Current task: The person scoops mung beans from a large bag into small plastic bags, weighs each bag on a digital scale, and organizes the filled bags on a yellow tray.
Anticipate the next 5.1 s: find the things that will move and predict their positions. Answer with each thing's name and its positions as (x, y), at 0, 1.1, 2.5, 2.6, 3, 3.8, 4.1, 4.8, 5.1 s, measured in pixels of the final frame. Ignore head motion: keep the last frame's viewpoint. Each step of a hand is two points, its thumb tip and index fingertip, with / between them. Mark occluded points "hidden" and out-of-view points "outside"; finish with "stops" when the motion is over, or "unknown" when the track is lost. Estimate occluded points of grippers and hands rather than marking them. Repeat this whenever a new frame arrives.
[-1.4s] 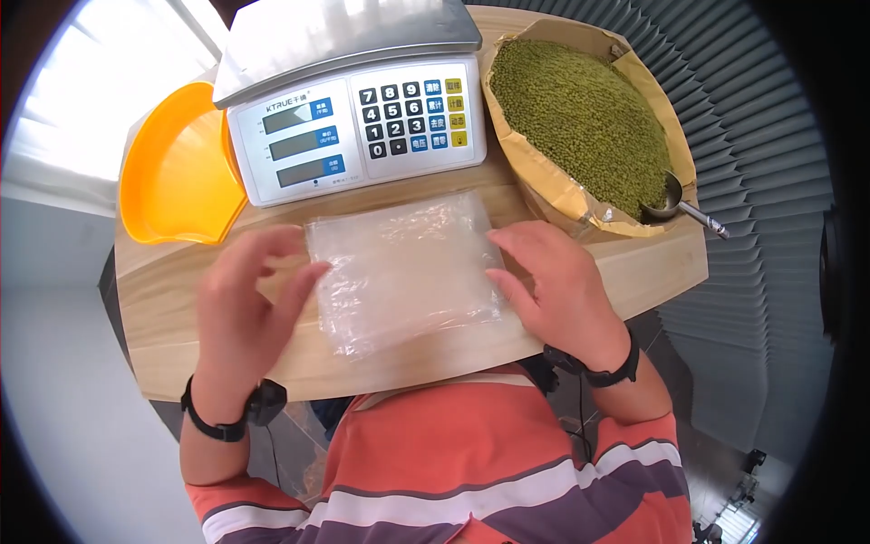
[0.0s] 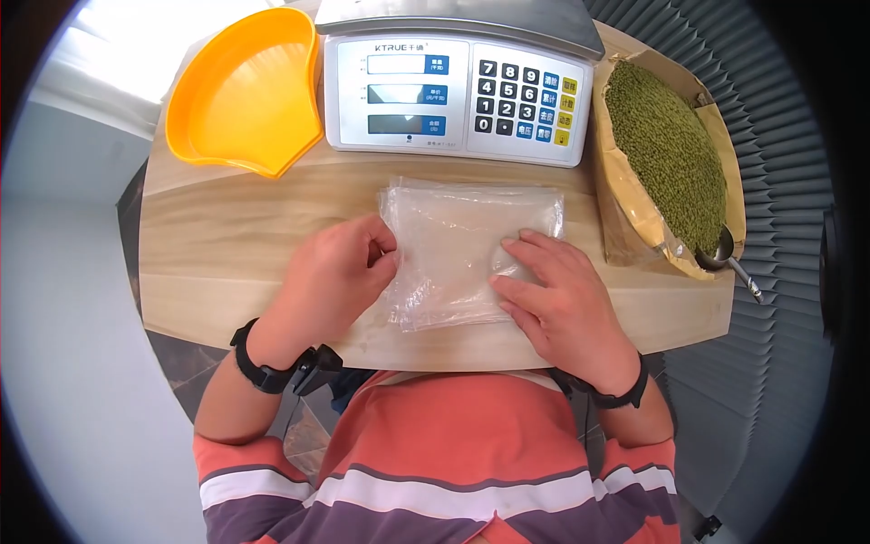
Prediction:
left hand: (391, 258)/(382, 253) (404, 266)/(383, 246) (632, 169)/(660, 119) (556, 218)/(592, 175) (455, 287)/(489, 236) (453, 292)/(486, 233) (454, 297)/(482, 231) (348, 134)/(358, 131) (346, 139)/(358, 146)
right hand: (514, 302)/(508, 286) (510, 305)/(494, 282) (520, 312)/(515, 290) (524, 312)/(518, 290) (523, 308)/(517, 286) (531, 287)/(530, 232) (534, 299)/(531, 235) (617, 283)/(630, 253) (605, 285)/(614, 264)

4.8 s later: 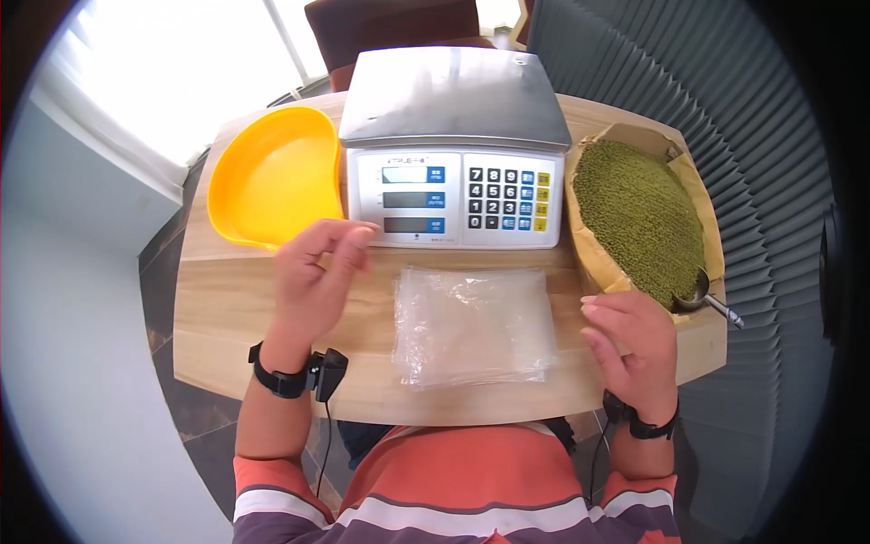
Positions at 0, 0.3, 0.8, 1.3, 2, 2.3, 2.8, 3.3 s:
left hand: (372, 242)/(379, 237) (369, 241)/(378, 245) (412, 305)/(411, 258) (426, 312)/(413, 275) (431, 323)/(415, 296) (429, 319)/(419, 300) (428, 314)/(416, 293) (417, 306)/(418, 257)
right hand: (582, 339)/(587, 314) (574, 342)/(577, 324) (534, 350)/(533, 330) (534, 352)/(543, 343) (532, 352)/(531, 339) (532, 350)/(530, 337) (531, 349)/(528, 333) (529, 353)/(524, 331)

